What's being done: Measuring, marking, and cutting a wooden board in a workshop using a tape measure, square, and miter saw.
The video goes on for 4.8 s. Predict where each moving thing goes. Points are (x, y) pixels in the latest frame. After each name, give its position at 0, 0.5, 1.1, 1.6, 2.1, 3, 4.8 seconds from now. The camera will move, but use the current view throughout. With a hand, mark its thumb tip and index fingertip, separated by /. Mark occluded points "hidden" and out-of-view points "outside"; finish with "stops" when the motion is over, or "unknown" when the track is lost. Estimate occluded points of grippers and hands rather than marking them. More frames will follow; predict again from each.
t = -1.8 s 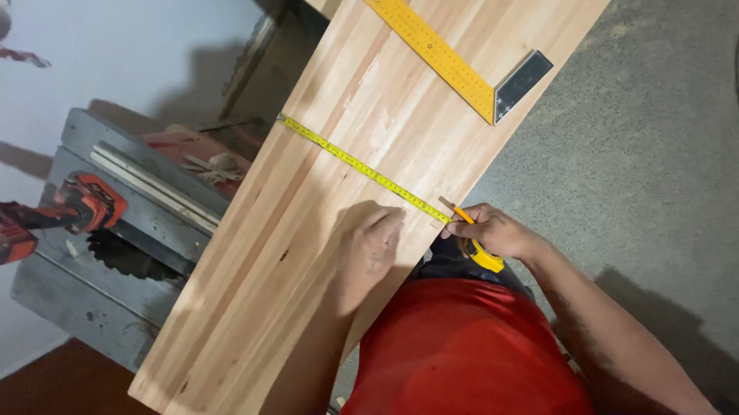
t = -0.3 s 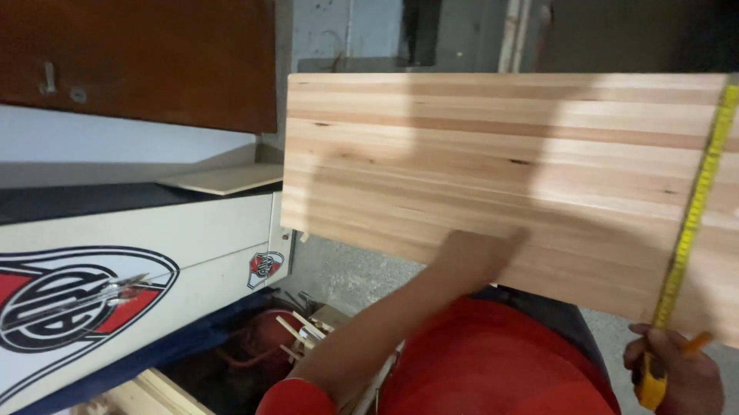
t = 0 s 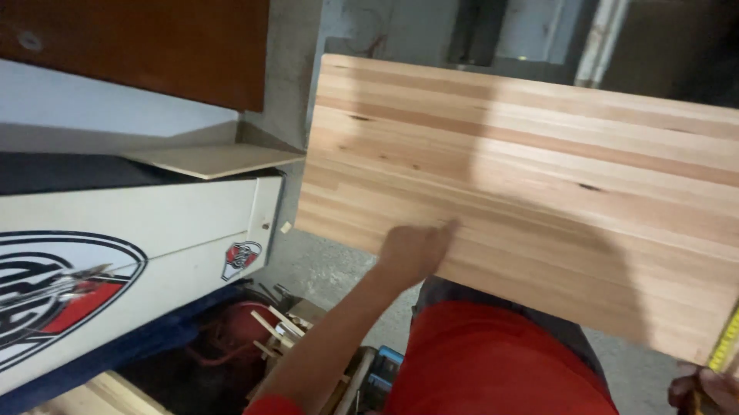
yellow tape measure: (707, 403) outside (454, 324) (314, 279) (287, 266) (290, 271) outside
orange carpenter pencil: outside outside (467, 279) (338, 245) (315, 243) (318, 249) outside
left hand: (435, 251)/(457, 219) (334, 205)/(334, 188) (336, 201)/(329, 203) (298, 204)/(306, 190) (287, 194)/(305, 182) (282, 191)/(302, 187) (343, 224)/(337, 219)
right hand: (704, 367)/(677, 363) (700, 367)/(682, 379) (441, 277)/(438, 286) (319, 240)/(316, 248) (302, 236)/(293, 241) (306, 241)/(297, 245) outside

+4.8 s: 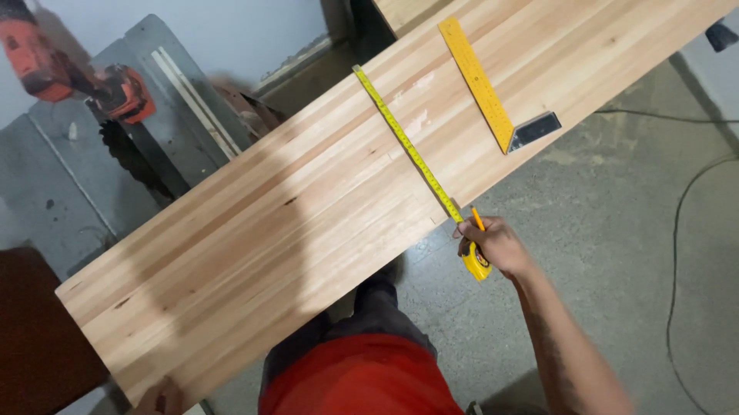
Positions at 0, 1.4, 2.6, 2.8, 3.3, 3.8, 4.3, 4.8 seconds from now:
orange carpenter pencil: (478, 220) (480, 234) (476, 236) stops
right hand: (459, 226)/(457, 239) (462, 237)/(460, 251) stops

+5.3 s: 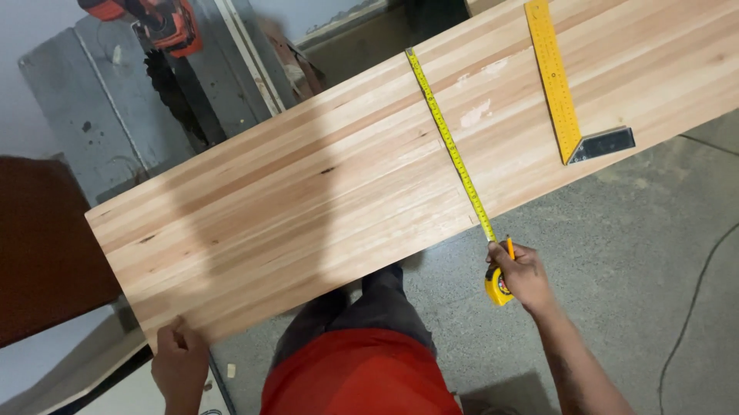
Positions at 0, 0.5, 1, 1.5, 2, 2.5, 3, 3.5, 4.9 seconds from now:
yellow tape measure: (498, 287) (492, 312) (494, 307) (500, 325) (525, 320) (355, 344) (176, 400) outside (272, 215)
orange carpenter pencil: (510, 248) (518, 267) (519, 264) (516, 276) (531, 272) (361, 279) (228, 351) (228, 397) (273, 180)
right hand: (491, 244)/(489, 263) (493, 262)/(490, 285) (500, 267)/(500, 279) (499, 272)/(499, 297) (509, 266)/(506, 288) (339, 287)/(342, 306) (202, 355)/(212, 370) (209, 398)/(222, 402) (276, 197)/(285, 204)

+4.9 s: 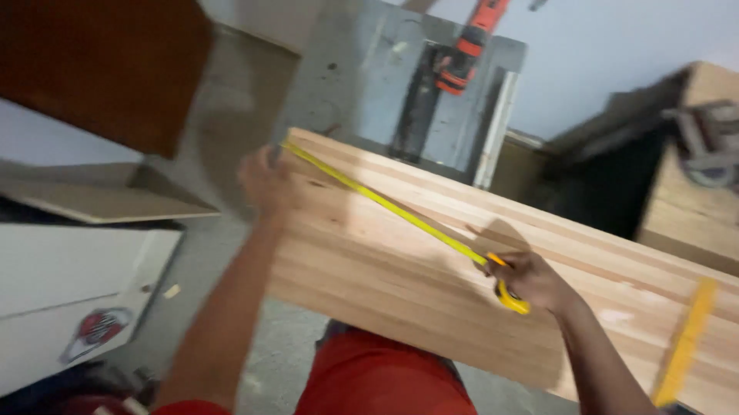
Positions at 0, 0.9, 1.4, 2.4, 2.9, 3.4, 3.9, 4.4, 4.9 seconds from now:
yellow tape measure: (512, 299) (617, 270) (685, 271) (552, 217) (543, 208) (532, 201) (523, 187) (519, 184) (518, 182)
orange carpenter pencil: (498, 259) (612, 244) (653, 266) (532, 161) (531, 181) (507, 190) (509, 183) (505, 183) (503, 186)
left hand: (279, 157)/(266, 150) (334, 153)/(333, 147) (537, 240)/(539, 221) (507, 234)/(508, 229) (333, 151)/(333, 137) (311, 140)/(309, 134) (311, 136)/(311, 131) (310, 139)/(316, 128) (311, 139)/(317, 128)
right hand: (490, 272)/(488, 281) (598, 239)/(613, 254) (645, 271)/(654, 268) (510, 166)/(516, 165) (501, 171)/(509, 171) (472, 188)/(479, 183) (473, 184)/(481, 179) stops

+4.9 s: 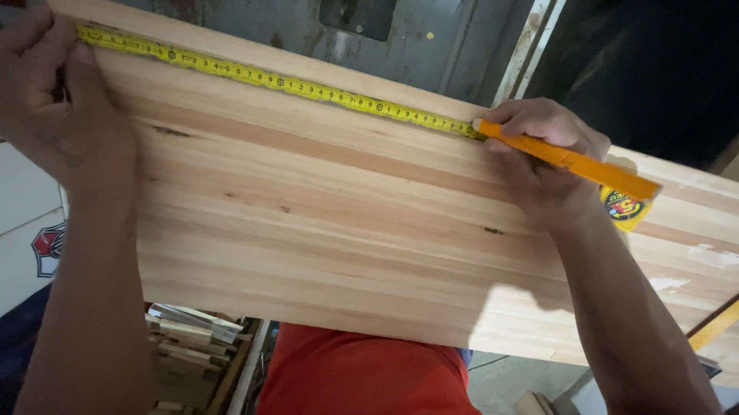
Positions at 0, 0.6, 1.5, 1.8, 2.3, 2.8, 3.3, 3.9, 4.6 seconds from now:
yellow tape measure: (624, 204) (631, 200) (632, 295) (622, 376) outside outside stops
orange carpenter pencil: (566, 160) (567, 160) (600, 321) outside outside (661, 392) outside outside (542, 374)
yellow try square with black handle: (715, 326) (715, 326) (715, 326) (715, 326) (715, 326) (711, 280) (730, 365) (425, 164) (415, 177)
left hand: (77, 48)/(69, 11) (76, 52)/(67, 16) (15, 117)/outside outside outside outside outside (478, 64)/(497, 51) (479, 111)/(495, 61)
right hand: (485, 137)/(506, 130) (493, 131)/(510, 130) (596, 279)/(629, 251) (594, 413)/(631, 358) outside (672, 378)/(692, 353) outside (439, 398)/(452, 364) (498, 342)/(507, 333)

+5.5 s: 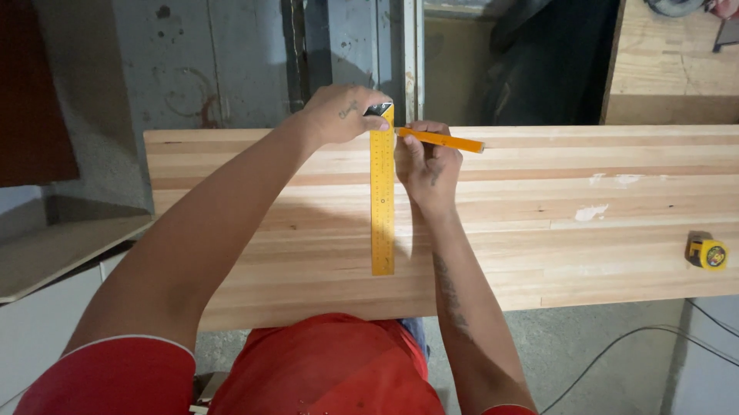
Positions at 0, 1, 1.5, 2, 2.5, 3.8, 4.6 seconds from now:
orange carpenter pencil: (440, 139) (431, 146) (431, 141) (429, 151) (430, 145) (423, 286) (427, 131)
right hand: (410, 132)/(411, 130) (397, 141)/(403, 136) (401, 136)/(404, 134) (399, 149)/(402, 146) (400, 142)/(403, 138) (403, 271)/(402, 266) (397, 128)/(402, 127)

